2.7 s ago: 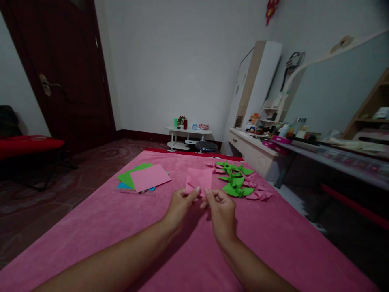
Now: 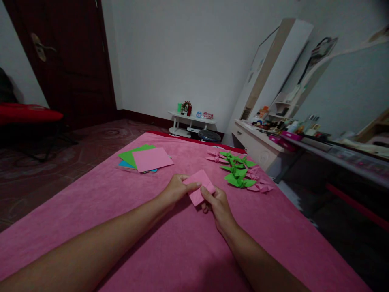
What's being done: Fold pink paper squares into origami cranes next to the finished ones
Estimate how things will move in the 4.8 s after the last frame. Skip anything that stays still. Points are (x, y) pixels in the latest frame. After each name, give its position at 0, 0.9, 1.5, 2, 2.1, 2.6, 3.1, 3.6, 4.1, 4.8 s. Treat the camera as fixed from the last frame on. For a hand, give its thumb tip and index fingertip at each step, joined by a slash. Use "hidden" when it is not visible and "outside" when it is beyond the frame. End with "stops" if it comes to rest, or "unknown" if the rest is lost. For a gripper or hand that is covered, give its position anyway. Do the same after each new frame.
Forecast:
partly folded pink origami paper: (199, 186) (206, 181) (202, 190) (200, 192) (200, 197) (198, 198) (205, 189) (207, 188) (201, 190) (194, 177)
left hand: (203, 184)/(200, 189) (206, 191)/(202, 193) (204, 188)/(201, 191) (201, 180)/(198, 194) (204, 184)/(197, 194) (202, 188)/(200, 191) (200, 192)/(202, 188) (205, 195)/(206, 193) (208, 196)/(203, 198) (200, 183)/(197, 185)
right hand: (202, 187)/(202, 196) (215, 182)/(214, 190) (209, 185)/(208, 197) (210, 185)/(208, 199) (210, 185)/(209, 198) (205, 187)/(206, 197) (214, 183)/(215, 193) (217, 182)/(216, 191) (210, 184)/(208, 188) (200, 188)/(198, 197)

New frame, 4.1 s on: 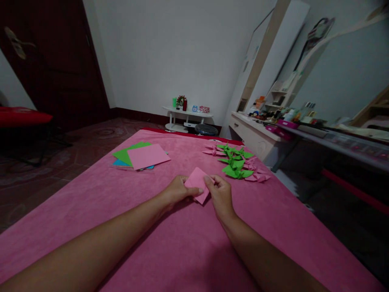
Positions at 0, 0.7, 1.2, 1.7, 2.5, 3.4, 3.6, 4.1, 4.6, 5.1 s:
partly folded pink origami paper: (198, 183) (191, 171) (189, 173) (190, 179) (187, 179) (195, 177) (194, 180) (194, 178) (195, 182) (195, 182)
left hand: (205, 190)/(201, 191) (196, 177)/(194, 179) (197, 180)/(193, 178) (191, 169)/(186, 177) (186, 162)/(186, 174) (196, 185)/(195, 175) (197, 187)/(196, 176) (192, 178)/(189, 164) (192, 186)/(195, 170) (191, 186)/(196, 171)
right hand: (207, 177)/(206, 181) (197, 182)/(196, 191) (195, 185)/(195, 195) (194, 186)/(194, 197) (193, 189)/(193, 199) (191, 189)/(198, 176) (197, 186)/(202, 175) (201, 183)/(205, 173) (205, 185)/(203, 171) (204, 185)/(203, 170)

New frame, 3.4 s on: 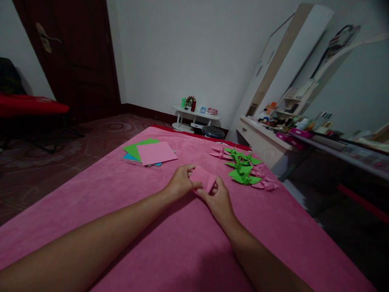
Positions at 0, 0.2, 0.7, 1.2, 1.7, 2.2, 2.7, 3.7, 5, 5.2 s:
left hand: (203, 187)/(203, 176) (204, 188)/(203, 177) (200, 179)/(197, 164) (199, 187)/(202, 171) (198, 187)/(203, 172) (200, 186)/(197, 174) (198, 186)/(199, 173) (197, 189)/(200, 184) (193, 193)/(189, 188) (192, 192)/(190, 190)
right hand: (198, 190)/(206, 178) (204, 188)/(209, 177) (208, 185)/(212, 175) (211, 187)/(211, 173) (211, 187)/(211, 172) (210, 187)/(211, 175) (209, 187)/(211, 177) (209, 188)/(210, 188) (200, 192)/(202, 192) (200, 192)/(201, 192)

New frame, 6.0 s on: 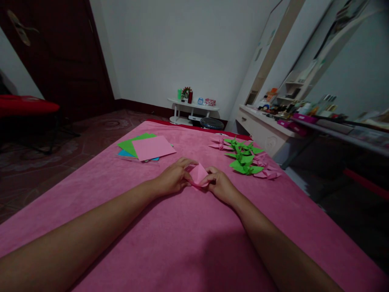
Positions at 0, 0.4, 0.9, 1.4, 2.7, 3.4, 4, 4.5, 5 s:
partly folded pink origami paper: (199, 175) (197, 176) (198, 177) (198, 178) (200, 180) (202, 187) (203, 192) (200, 182) (200, 180)
left hand: (190, 183)/(197, 185) (189, 181)/(190, 182) (195, 186)/(191, 185) (195, 189)/(192, 185) (199, 189)/(199, 186) (194, 193)/(199, 193) (195, 193)/(200, 195) (190, 192)/(194, 186) (189, 189)/(189, 187)
right hand: (202, 186)/(198, 185) (203, 184)/(205, 187) (202, 186)/(204, 187) (201, 187)/(205, 188) (201, 190)/(200, 189) (209, 193)/(198, 191) (208, 194)/(200, 192) (205, 195)/(201, 187) (206, 191)/(204, 190)

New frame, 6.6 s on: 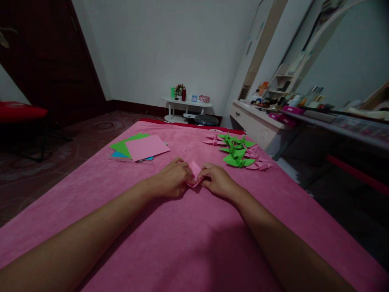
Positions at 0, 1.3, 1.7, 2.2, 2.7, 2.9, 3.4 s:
left hand: (186, 186)/(192, 190) (192, 199)/(193, 194) (192, 173)/(180, 153) (196, 176)/(196, 170) (193, 178)/(195, 173) (196, 177)/(196, 174) (189, 164)/(197, 173)
right hand: (202, 183)/(197, 183) (200, 183)/(194, 179) (204, 172)/(201, 172) (199, 173)/(199, 165) (197, 175)/(198, 172) (197, 174)/(198, 172) (198, 171)/(199, 171)

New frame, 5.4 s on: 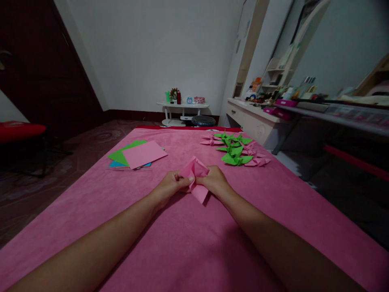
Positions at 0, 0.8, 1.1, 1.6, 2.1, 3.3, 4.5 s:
partly folded pink origami paper: (196, 178) (197, 175) (199, 189) (191, 201) (186, 205) (187, 203) (191, 204)
left hand: (195, 179)/(194, 182) (190, 177)/(184, 186) (186, 181)/(184, 177) (188, 191)/(189, 185) (182, 197)/(188, 186) (189, 215)/(185, 217) (188, 208)/(184, 210)
right hand: (195, 180)/(199, 180) (198, 180)/(203, 178) (201, 197)/(202, 191) (191, 207)/(193, 195) (194, 198)/(188, 188) (191, 210)/(195, 209) (198, 201)/(201, 202)

